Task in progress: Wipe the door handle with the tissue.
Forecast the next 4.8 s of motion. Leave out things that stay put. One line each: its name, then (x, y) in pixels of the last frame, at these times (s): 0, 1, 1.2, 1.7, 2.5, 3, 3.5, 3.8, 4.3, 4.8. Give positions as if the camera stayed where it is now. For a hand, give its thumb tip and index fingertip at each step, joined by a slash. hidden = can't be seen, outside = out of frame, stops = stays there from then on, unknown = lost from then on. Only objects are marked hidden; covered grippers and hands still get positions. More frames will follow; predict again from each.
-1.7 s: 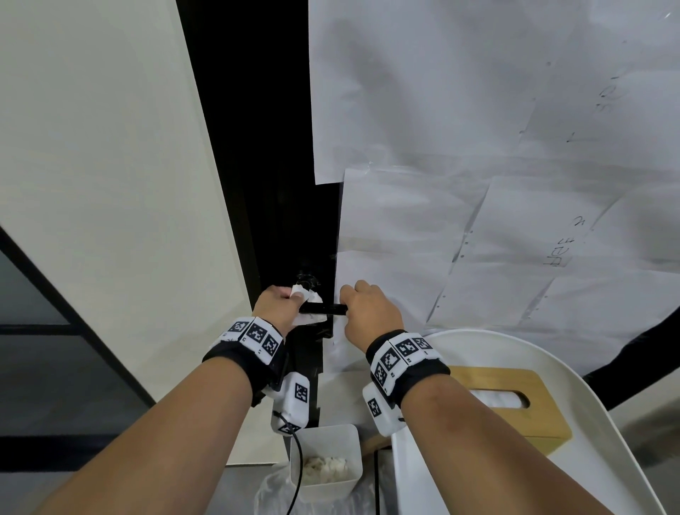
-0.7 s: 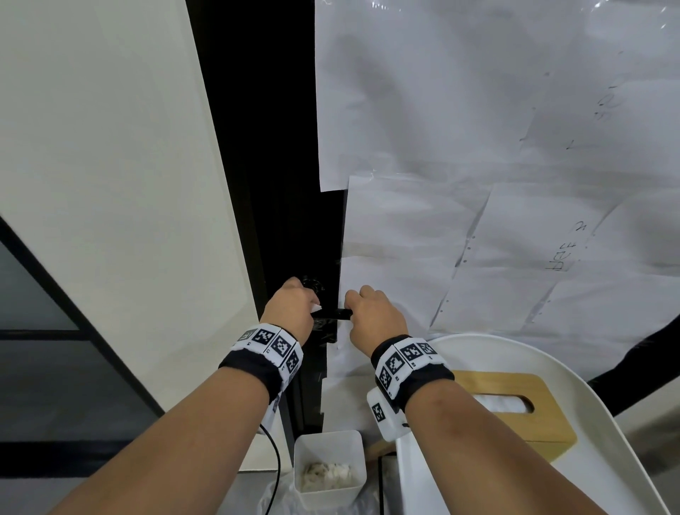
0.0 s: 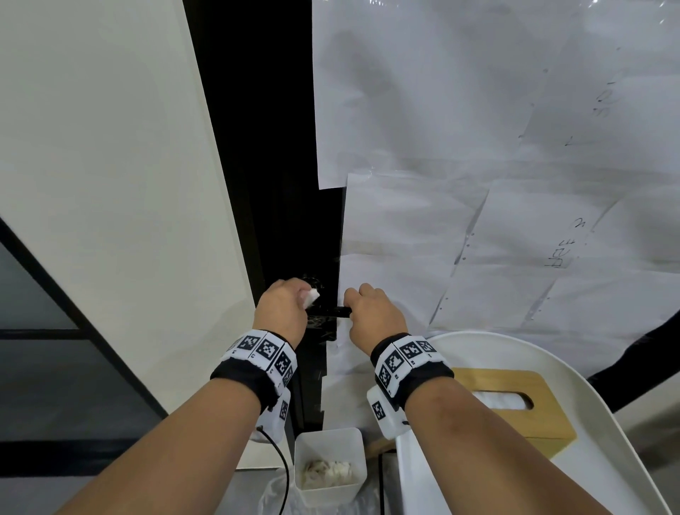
crumpled white tissue: (309, 297) (317, 327) (316, 320) (319, 304) (316, 303) (315, 295) (316, 292) (317, 290) (315, 289) (303, 299)
left hand: (300, 288)/(308, 282) (302, 313)/(311, 313) (301, 298)/(307, 304) (299, 314)/(313, 295) (305, 307)/(307, 309) (304, 293)/(307, 296) (308, 288)/(310, 300) (308, 285)/(310, 296) (310, 284)/(308, 294) (300, 289)/(298, 305)

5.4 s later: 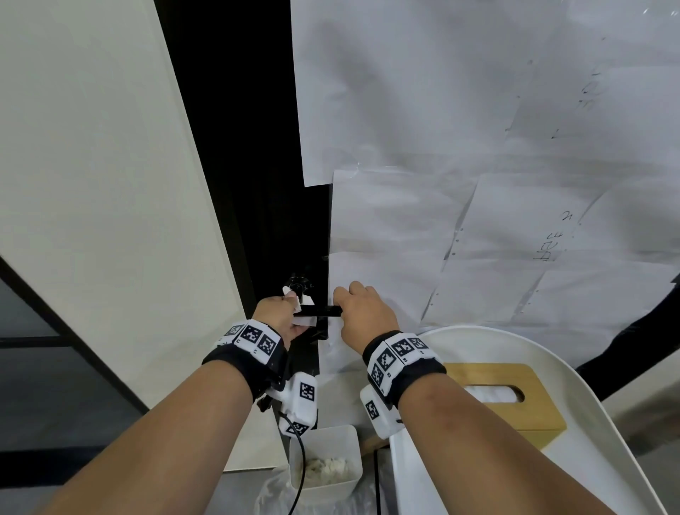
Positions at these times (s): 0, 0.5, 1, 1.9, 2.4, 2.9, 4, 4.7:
crumpled white tissue: (301, 309) (302, 287) (309, 299) (290, 312) (313, 300) (301, 301) (296, 293) (300, 293)
left hand: (296, 294)/(302, 299) (295, 288)/(298, 282) (300, 289)/(305, 288) (285, 308)/(286, 313) (291, 306)/(303, 301) (281, 310)/(296, 300) (288, 287)/(291, 282) (285, 293)/(297, 285)

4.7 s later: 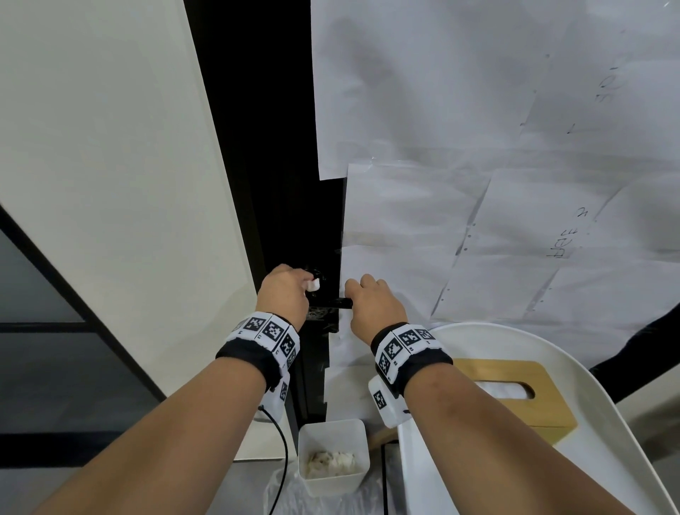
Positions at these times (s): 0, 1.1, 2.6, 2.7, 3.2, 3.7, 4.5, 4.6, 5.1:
crumpled white tissue: (312, 285) (302, 290) (314, 297) (323, 287) (339, 296) (342, 296) (366, 314) (362, 313) (324, 276)
left hand: (298, 284)/(310, 277) (300, 286)/(298, 280) (270, 273)/(251, 269) stops
right hand: (368, 309)/(352, 296) (315, 288)/(317, 275) (333, 291)/(325, 295) (344, 288)/(335, 287) (359, 299)/(347, 292) (365, 307)/(349, 299) (372, 314)/(365, 313) (365, 315)/(362, 315) (337, 288)/(324, 276)

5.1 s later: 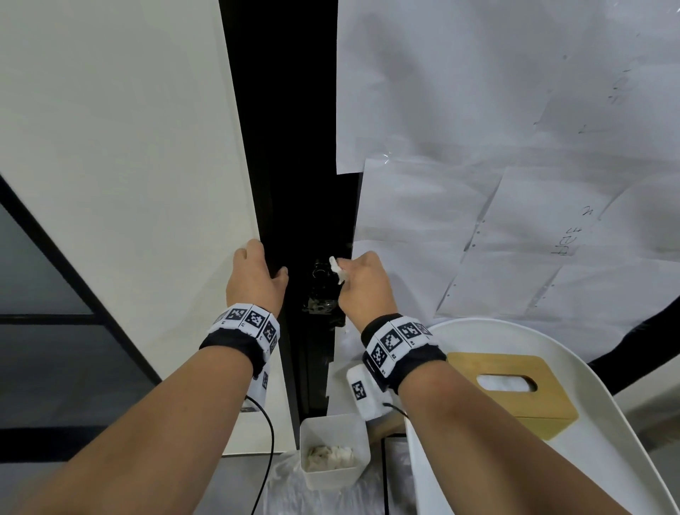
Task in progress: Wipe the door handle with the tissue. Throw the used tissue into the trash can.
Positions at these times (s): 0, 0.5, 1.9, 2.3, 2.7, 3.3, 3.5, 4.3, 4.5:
crumpled white tissue: (337, 270) (318, 296) (327, 289) (331, 294) (336, 293) (336, 293) (343, 292) (345, 294) (347, 296)
left hand: (282, 268)/(264, 262) (282, 269)/(263, 262) (326, 301)/(313, 292) (323, 296)/(323, 284) (323, 297)/(327, 283) (335, 297)/(331, 287) (333, 294)/(337, 287) stops
right hand: (350, 281)/(337, 270) (334, 301)/(313, 285) (336, 293)/(332, 286) (345, 292)/(338, 292) (358, 292)/(355, 297) (354, 297)/(348, 294) (365, 298)/(355, 293) (369, 300)/(356, 295) (373, 305)/(358, 298)

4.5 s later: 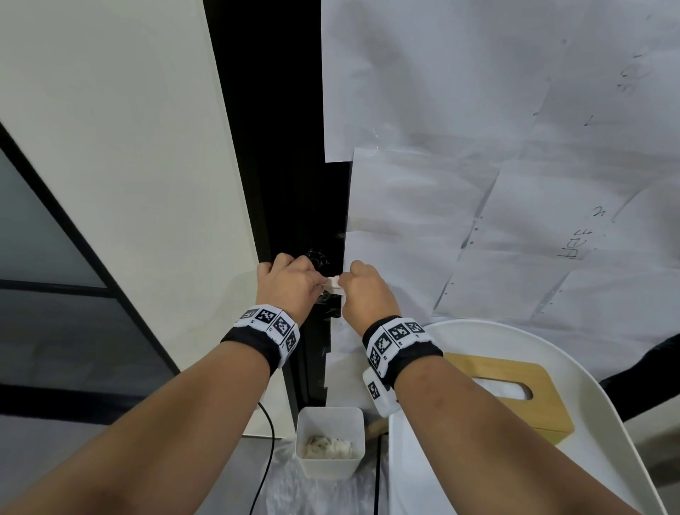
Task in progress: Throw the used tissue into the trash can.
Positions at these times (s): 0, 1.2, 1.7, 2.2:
crumpled white tissue: (335, 285) (313, 371) (307, 410) (311, 428)
left hand: (323, 283)/(326, 279) (297, 367)/(308, 365) (293, 406)/(304, 403) (296, 425)/(307, 422)
right hand: (358, 295)/(345, 288) (329, 378)/(321, 371) (323, 416)/(314, 409) (320, 432)/(318, 425)

